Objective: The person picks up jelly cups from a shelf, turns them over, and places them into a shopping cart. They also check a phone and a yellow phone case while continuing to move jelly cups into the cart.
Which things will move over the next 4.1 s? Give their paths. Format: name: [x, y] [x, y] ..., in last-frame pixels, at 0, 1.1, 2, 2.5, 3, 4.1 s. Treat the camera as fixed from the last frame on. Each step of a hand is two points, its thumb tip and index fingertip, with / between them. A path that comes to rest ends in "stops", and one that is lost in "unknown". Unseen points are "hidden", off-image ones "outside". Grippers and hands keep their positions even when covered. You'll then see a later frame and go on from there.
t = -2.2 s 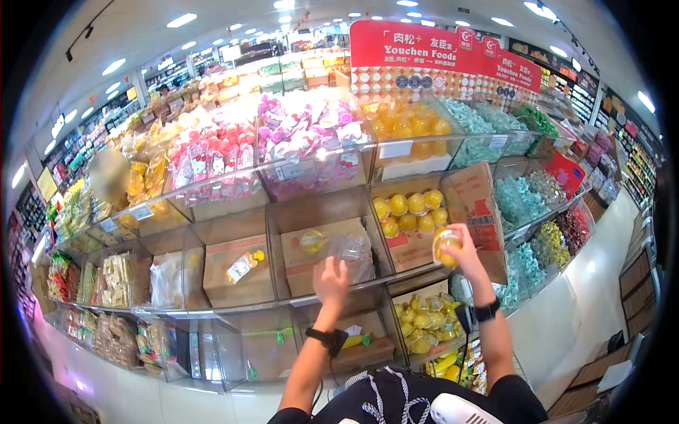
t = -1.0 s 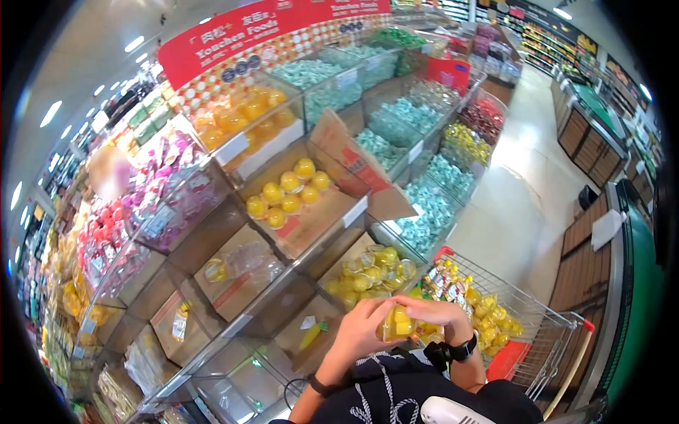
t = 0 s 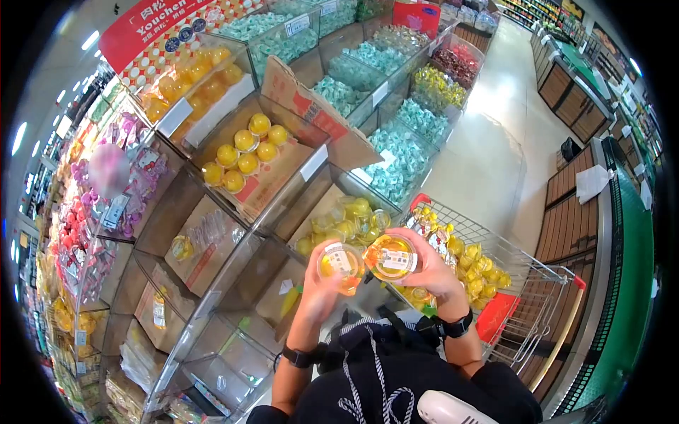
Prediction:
orange jelly cup: [339, 265] [353, 280] [351, 285] [350, 310] [344, 304] [346, 296]
orange jelly cup: [392, 258] [408, 255] [397, 270] [398, 283] [396, 283] [402, 266]
left hand: [341, 272]/[337, 242] [331, 274]/[350, 250] [312, 270]/[348, 259] [352, 270]/[369, 293] [337, 267]/[351, 287] [355, 248]/[373, 276]
right hand: [398, 283]/[389, 232] [419, 263]/[404, 229] [413, 248]/[386, 244] [399, 256]/[380, 264] [401, 256]/[376, 269] [415, 263]/[398, 239]

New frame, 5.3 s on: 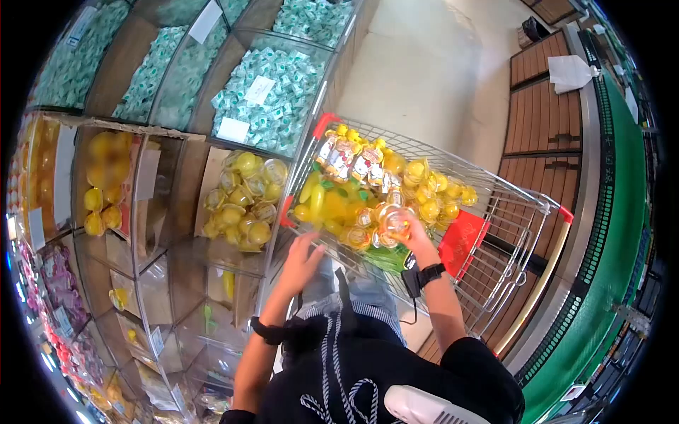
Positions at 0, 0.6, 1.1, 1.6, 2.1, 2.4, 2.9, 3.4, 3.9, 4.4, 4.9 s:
orange jelly cup: [94, 224] [94, 224] [94, 224] [94, 224] [94, 224] [94, 223] [101, 226] [103, 240] [118, 284] [158, 312] [182, 307]
orange jelly cup: hidden hidden hidden hidden hidden hidden hidden hidden [105, 310] [145, 342] [190, 332]
orange jelly cup: [111, 217] [111, 217] [111, 217] [111, 217] [115, 218] [118, 218] [122, 219] [127, 231] [157, 294] [204, 321] [245, 316]
left hand: [321, 249]/[317, 235] [242, 281]/[242, 270] [136, 317]/[139, 315] [123, 318]/[120, 319] [123, 316]/[122, 319] [123, 316]/[124, 319] [125, 315]/[126, 318] [127, 314]/[126, 317] [119, 322]/[113, 323] [154, 329]/[141, 300] [173, 330]/[157, 294]
right hand: [402, 216]/[395, 209] [410, 204]/[411, 199] [394, 198]/[396, 196] [99, 264]/[98, 251] [99, 240]/[81, 226] [103, 232]/[85, 222] [113, 232]/[92, 228] [115, 245]/[90, 238] [139, 314]/[123, 283] [189, 351]/[159, 275] [245, 337]/[212, 285]

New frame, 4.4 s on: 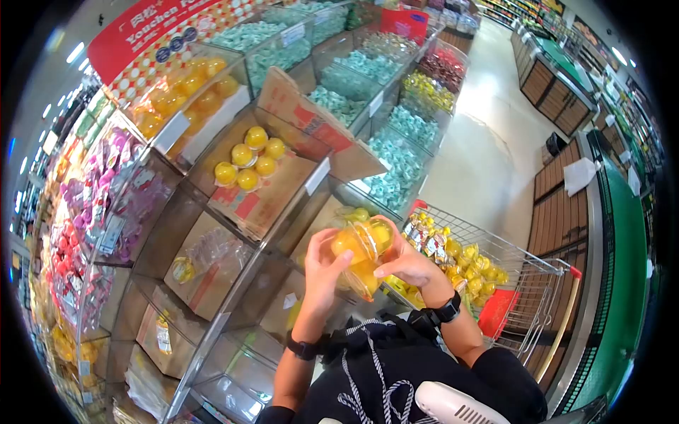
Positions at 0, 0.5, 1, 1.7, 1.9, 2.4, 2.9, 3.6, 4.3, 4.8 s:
orange jelly cup: [349, 246] [384, 242] [389, 260] [423, 271] [437, 273] [446, 277] [430, 281] [412, 284] [414, 279] [415, 278]
orange jelly cup: [376, 236] [420, 237] [434, 259] [471, 278] [479, 284] [479, 288] [451, 308] [451, 300] stops
orange jelly cup: [363, 279] [397, 283] [414, 307] [449, 317] [457, 320] [459, 323] [437, 334] [448, 325] [455, 304] [455, 301]
left hand: [349, 252]/[339, 231] [375, 253]/[368, 226] [372, 256]/[387, 245] [425, 263]/[425, 256] [440, 270]/[439, 261] [447, 274]/[449, 264] [432, 277]/[431, 268] [411, 278]/[409, 273] [415, 287]/[412, 269] [412, 287]/[413, 268]
right hand: [378, 275]/[372, 217] [424, 272]/[401, 240] [421, 283]/[406, 263] [460, 291]/[443, 277] [468, 299]/[452, 287] [471, 298]/[456, 291] [442, 312]/[441, 308] [450, 310]/[449, 311] [464, 294]/[458, 296] [463, 301]/[464, 303]

